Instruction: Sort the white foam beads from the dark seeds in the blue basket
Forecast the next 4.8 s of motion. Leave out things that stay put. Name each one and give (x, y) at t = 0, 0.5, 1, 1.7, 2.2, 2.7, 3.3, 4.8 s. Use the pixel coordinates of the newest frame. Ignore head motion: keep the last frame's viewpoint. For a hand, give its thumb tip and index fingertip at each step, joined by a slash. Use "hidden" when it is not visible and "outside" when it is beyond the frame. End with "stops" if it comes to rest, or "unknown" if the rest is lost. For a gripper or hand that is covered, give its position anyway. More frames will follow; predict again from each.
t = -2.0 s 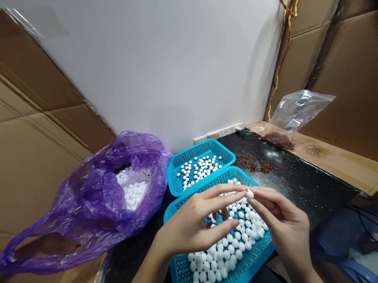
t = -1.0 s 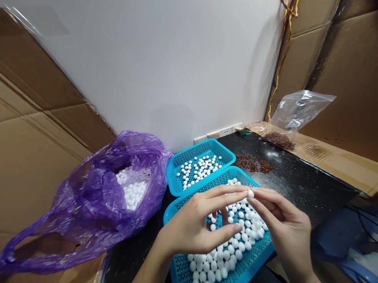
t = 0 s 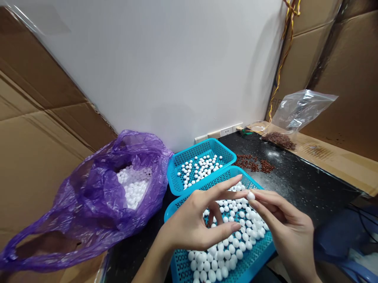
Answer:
white foam bead: (251, 197) (252, 197) (243, 197) (242, 212) (240, 212) hidden hidden hidden
left hand: (236, 228)/(240, 177) (239, 230)/(242, 180) (232, 204)/(239, 185) (237, 216)/(236, 209) (235, 216)/(232, 214) (201, 187)/(204, 189) (200, 220)/(205, 223) (229, 205)/(229, 207)
right hand: (252, 204)/(252, 198) (252, 205)/(251, 199) (245, 202)/(244, 194) (244, 218)/(241, 212) (243, 215)/(238, 210) (240, 208)/(238, 213) (241, 228)/(231, 229) (243, 207)/(239, 204)

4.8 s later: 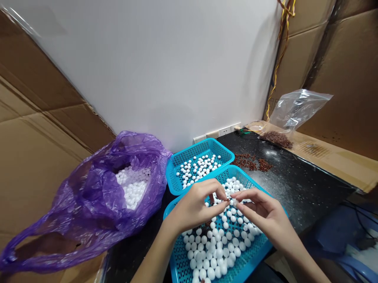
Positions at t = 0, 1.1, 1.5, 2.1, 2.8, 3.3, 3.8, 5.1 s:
white foam bead: (234, 202) (237, 203) (235, 202) (240, 196) (240, 200) (242, 201) (240, 201) (242, 192)
small dark brown seed: (229, 201) hidden hidden (236, 191) (236, 192) hidden hidden (241, 215)
left hand: (227, 203)/(226, 205) (231, 201)/(236, 202) (232, 201)/(235, 200) (234, 195)/(234, 194) (233, 193)/(234, 195) (232, 193)/(232, 195) (228, 189)/(234, 186) (240, 220)/(222, 213)
right hand: (240, 205)/(236, 202) (242, 204)/(239, 194) (239, 203)/(240, 198) (246, 197)/(243, 192) (242, 205)/(245, 198) (242, 205)/(240, 199) (242, 204)/(238, 200) (243, 197)/(243, 193)

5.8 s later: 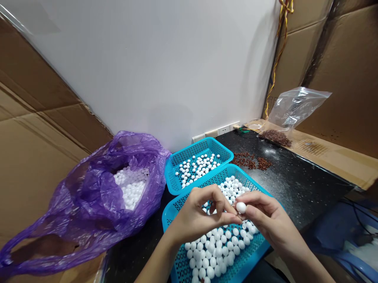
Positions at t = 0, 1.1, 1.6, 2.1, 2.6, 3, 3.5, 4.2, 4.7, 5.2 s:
white foam bead: (241, 208) (241, 213) (239, 215) (243, 205) (238, 204) hidden hidden hidden hidden hidden
small dark brown seed: (242, 218) (235, 209) (233, 210) hidden hidden hidden hidden hidden hidden hidden
left hand: (239, 221)/(215, 217) (239, 228)/(233, 205) (241, 228)/(233, 207) (245, 223)/(238, 201) (241, 213)/(242, 201) (191, 175)/(192, 171) (192, 184)/(195, 182) (197, 215)/(201, 218) (208, 208)/(207, 215) (210, 176)/(211, 182)
right hand: (242, 210)/(239, 205) (241, 213)/(238, 210) (238, 217)/(234, 212) (245, 205)/(241, 201) (244, 203)/(243, 198) (252, 197)/(250, 202) (251, 201)/(250, 206) (251, 203)/(249, 207) (242, 230)/(237, 233) (228, 210)/(227, 208)

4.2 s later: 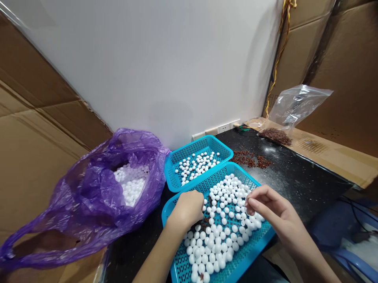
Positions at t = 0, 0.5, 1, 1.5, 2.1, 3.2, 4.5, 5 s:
white foam bead: hidden hidden (223, 201) (239, 192) (240, 197) (239, 197) hidden hidden
small dark brown seed: hidden hidden (210, 180) (228, 188) (234, 196) hidden hidden hidden
left hand: (196, 211)/(200, 215) (207, 205)/(206, 212) (209, 173)/(210, 180) (224, 186)/(226, 197) (231, 194)/(232, 199) (233, 192)/(232, 195) (217, 197)/(217, 201) (213, 214)/(222, 212)
right hand: (249, 200)/(248, 205) (241, 226)/(235, 229) (227, 207)/(225, 205) (238, 200)/(240, 190) (239, 204)/(241, 194) (239, 206)/(239, 197) (238, 192)/(231, 189) (242, 192)/(237, 192)

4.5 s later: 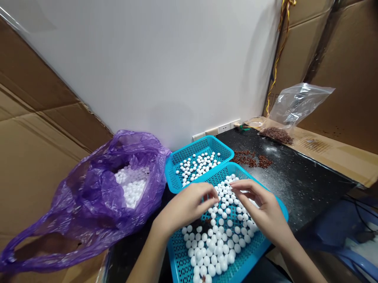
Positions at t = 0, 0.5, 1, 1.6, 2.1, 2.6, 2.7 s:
left hand: (217, 199)/(218, 202) (215, 216)/(224, 214) (219, 223)/(222, 226) (217, 203)/(218, 204) (205, 216)/(209, 218) (194, 219)/(198, 219) (192, 224)/(197, 222)
right hand: (239, 193)/(232, 190) (243, 193)/(238, 193) (242, 193)/(237, 193) (242, 195)/(236, 195) (242, 197)/(237, 198) (259, 204)/(254, 204) (266, 213)/(260, 213)

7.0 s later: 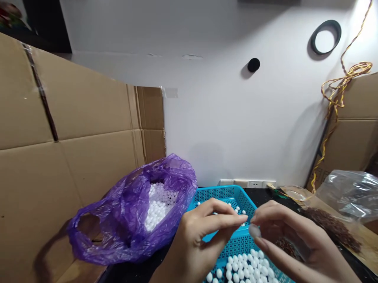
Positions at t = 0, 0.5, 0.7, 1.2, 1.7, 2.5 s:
left hand: (235, 227)/(251, 223) (231, 229)/(237, 232) (232, 234)/(238, 241) (232, 240)/(241, 247) (235, 242)/(238, 260) (242, 245)/(243, 267)
right hand: (259, 237)/(257, 238) (253, 241)/(250, 233) (254, 239)/(250, 231) (256, 242)/(253, 234) (255, 242)/(254, 240) (260, 241)/(264, 241)

